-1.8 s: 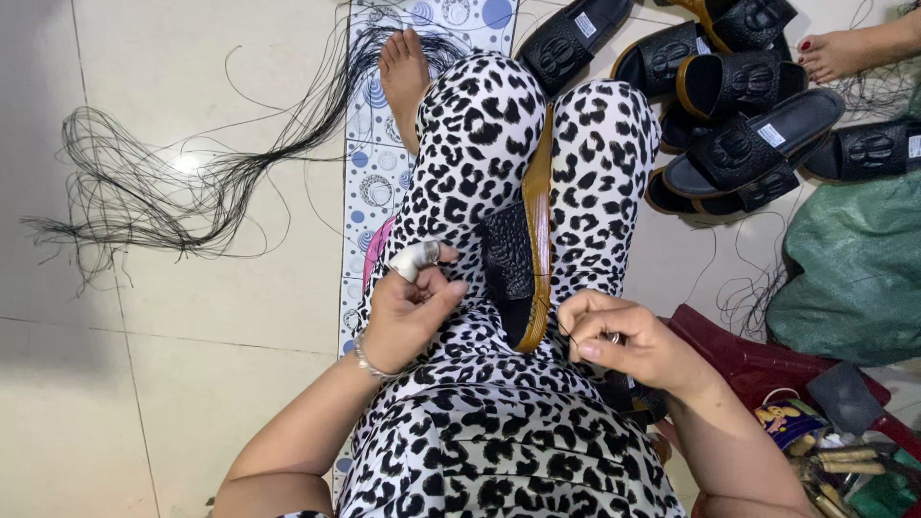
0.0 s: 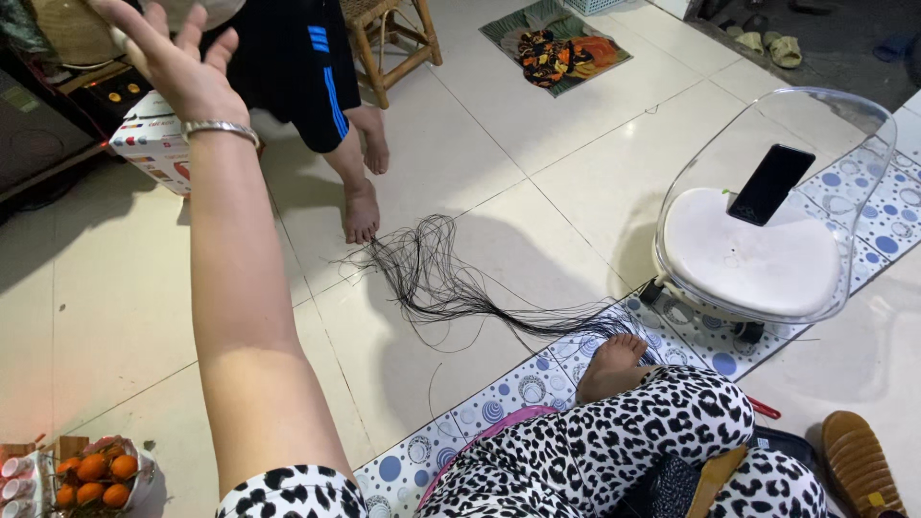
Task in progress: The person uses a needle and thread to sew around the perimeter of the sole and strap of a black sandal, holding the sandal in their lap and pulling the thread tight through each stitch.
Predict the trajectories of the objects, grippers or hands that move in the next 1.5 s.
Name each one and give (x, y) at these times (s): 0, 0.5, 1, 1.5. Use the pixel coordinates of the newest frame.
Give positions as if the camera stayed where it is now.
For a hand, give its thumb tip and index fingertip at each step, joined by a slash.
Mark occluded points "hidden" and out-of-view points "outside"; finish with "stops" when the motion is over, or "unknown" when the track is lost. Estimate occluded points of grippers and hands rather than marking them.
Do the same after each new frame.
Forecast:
black smartphone in a gray case: hidden (157, 52) (533, 269) (653, 484)
left hand: (113, 27)/(115, 11) (130, 75)/(98, 64) (464, 290)/(479, 259) (623, 373)/(695, 405)

